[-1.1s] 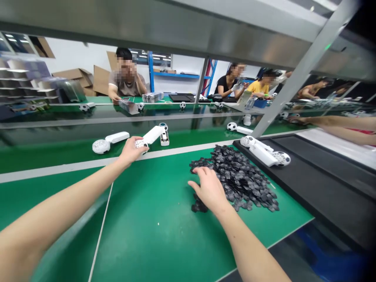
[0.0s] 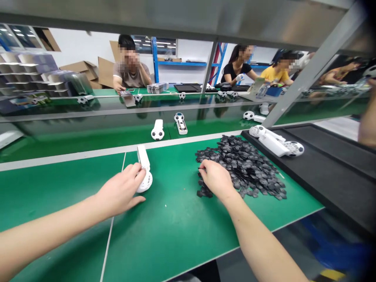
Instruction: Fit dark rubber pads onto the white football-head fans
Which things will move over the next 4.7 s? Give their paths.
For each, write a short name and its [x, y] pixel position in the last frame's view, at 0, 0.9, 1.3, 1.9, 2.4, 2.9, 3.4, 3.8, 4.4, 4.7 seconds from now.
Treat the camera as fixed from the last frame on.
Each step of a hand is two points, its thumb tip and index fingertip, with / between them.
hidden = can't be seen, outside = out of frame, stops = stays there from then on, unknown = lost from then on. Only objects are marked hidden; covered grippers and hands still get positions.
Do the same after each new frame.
white football-head fan: [144, 171] [154, 179] [165, 183] [164, 181] [162, 182] [162, 182] [168, 184] [164, 180] stops
dark rubber pad: [200, 169] [184, 173] [180, 180] [176, 184] [172, 186] [171, 185] [173, 187] [161, 182] stops
left hand: [142, 193]/[146, 175] [159, 189]/[157, 158] [170, 189]/[169, 163] [168, 187]/[169, 163] [172, 188]/[169, 164] [172, 188]/[171, 167] [172, 189]/[172, 167] [157, 176]/[174, 167] [174, 191]/[173, 169] [174, 188]/[173, 169]
right hand: [203, 170]/[201, 171] [185, 175]/[182, 173] [181, 183]/[178, 182] [178, 187]/[173, 182] [175, 186]/[174, 186] [173, 186]/[179, 179] [182, 177]/[185, 170] [201, 168]/[198, 166] [175, 187]/[175, 187] [173, 186]/[178, 184]

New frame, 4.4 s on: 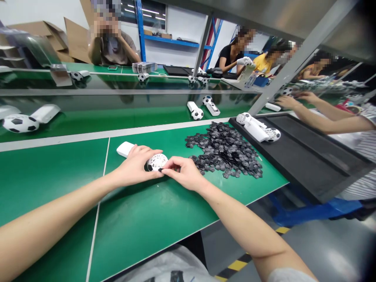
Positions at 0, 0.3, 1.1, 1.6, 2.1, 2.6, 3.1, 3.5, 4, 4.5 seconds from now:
white football-head fan: [153, 161] [153, 160] [157, 159] [159, 159] [158, 158] [158, 157] [159, 157] [160, 157] [158, 165] [160, 162]
dark rubber pad: [161, 170] [161, 169] [156, 172] [151, 171] hidden hidden hidden hidden hidden hidden
dark rubber pad: hidden hidden hidden [171, 163] [165, 172] [164, 171] [162, 171] hidden hidden hidden
dark rubber pad: hidden hidden hidden hidden hidden hidden hidden [182, 159] [169, 167] [160, 172]
left hand: [163, 174]/[162, 153] [163, 172]/[163, 154] [165, 177]/[167, 158] [159, 178]/[170, 162] [163, 177]/[170, 163] [164, 174]/[170, 164] [166, 175]/[167, 161] [163, 175]/[163, 159] [147, 181]/[162, 164] [157, 178]/[159, 158]
right hand: [164, 171]/[164, 171] [163, 170]/[168, 168] [190, 159]/[190, 160] [173, 164]/[170, 163] [167, 172]/[167, 172] [164, 172]/[169, 171] [184, 164]/[187, 162] [182, 161]/[182, 161] [170, 171]/[169, 167] [164, 172]/[161, 173]

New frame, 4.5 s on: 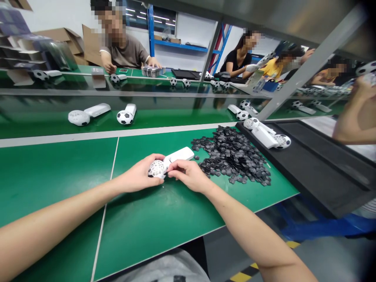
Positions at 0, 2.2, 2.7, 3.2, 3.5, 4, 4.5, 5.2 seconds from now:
white football-head fan: [167, 164] [177, 108] stops
white football-head fan: [88, 114] hidden hidden [166, 164] [166, 166] [168, 162] stops
dark rubber pad: hidden hidden hidden hidden [183, 156] [182, 157] [172, 168] [172, 168]

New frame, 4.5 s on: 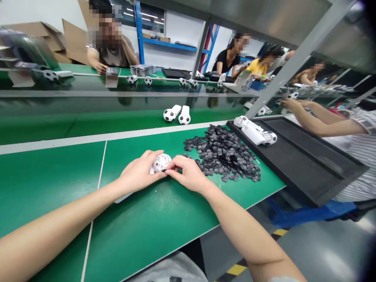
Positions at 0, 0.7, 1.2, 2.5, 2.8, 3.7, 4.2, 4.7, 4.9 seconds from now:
white football-head fan: [159, 165] [159, 166] [150, 163] [153, 162] [154, 161] [153, 159] [152, 158] [157, 161] [157, 161]
dark rubber pad: [164, 171] [164, 170] [148, 166] [151, 169] [152, 169] hidden hidden hidden hidden
left hand: [166, 172]/[163, 152] [165, 172]/[163, 153] [143, 163]/[163, 155] [165, 172]/[162, 153] [164, 172]/[162, 154] unknown
right hand: [168, 172]/[168, 173] [179, 151]/[181, 147] [187, 150]/[189, 148] [164, 171]/[166, 170] [163, 171]/[169, 168] [181, 161]/[182, 158] [179, 155]/[174, 152] [167, 172]/[164, 171] [161, 178]/[161, 177]

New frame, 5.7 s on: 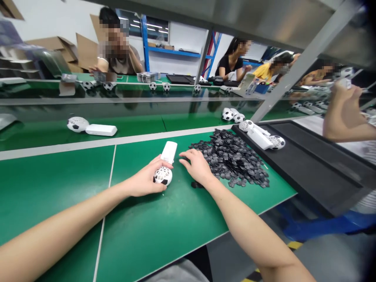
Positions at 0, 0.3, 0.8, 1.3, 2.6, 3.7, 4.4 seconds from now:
white football-head fan: [165, 167] [164, 167] [164, 170] [165, 169] [81, 118] [111, 122] [111, 122]
white football-head fan: hidden outside outside outside outside [62, 131] [158, 174]
left hand: [165, 186]/[172, 169] [166, 187]/[168, 168] [153, 184]/[162, 166] [162, 183]/[162, 168] [94, 126]/[85, 121] [85, 148]/[74, 142] [162, 181]/[151, 165]
right hand: [180, 160]/[179, 158] [188, 160]/[183, 160] [173, 171]/[171, 171] [163, 179]/[163, 180] [196, 164]/[195, 161] [192, 175]/[189, 177] [193, 170]/[191, 171]

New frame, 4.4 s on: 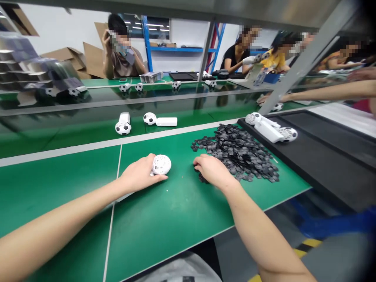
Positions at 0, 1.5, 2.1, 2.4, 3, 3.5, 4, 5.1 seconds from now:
white football-head fan: [156, 168] [158, 168] [169, 166] [171, 167] [168, 167] [168, 165] [175, 168] [173, 156]
dark rubber pad: hidden hidden hidden [194, 166] [177, 171] [175, 174] [173, 177] hidden
left hand: [166, 177]/[156, 162] [172, 176]/[169, 157] [160, 171]/[175, 156] [159, 170]/[178, 158] [175, 184]/[175, 157] [180, 176]/[175, 161] [180, 180]/[171, 159] [172, 176]/[175, 166]
right hand: [197, 167]/[196, 168] [171, 175]/[174, 160] [198, 170]/[198, 168] [196, 166]/[192, 166] [179, 173]/[178, 172] [174, 175]/[179, 172] [207, 158]/[206, 158] [175, 179]/[178, 172]

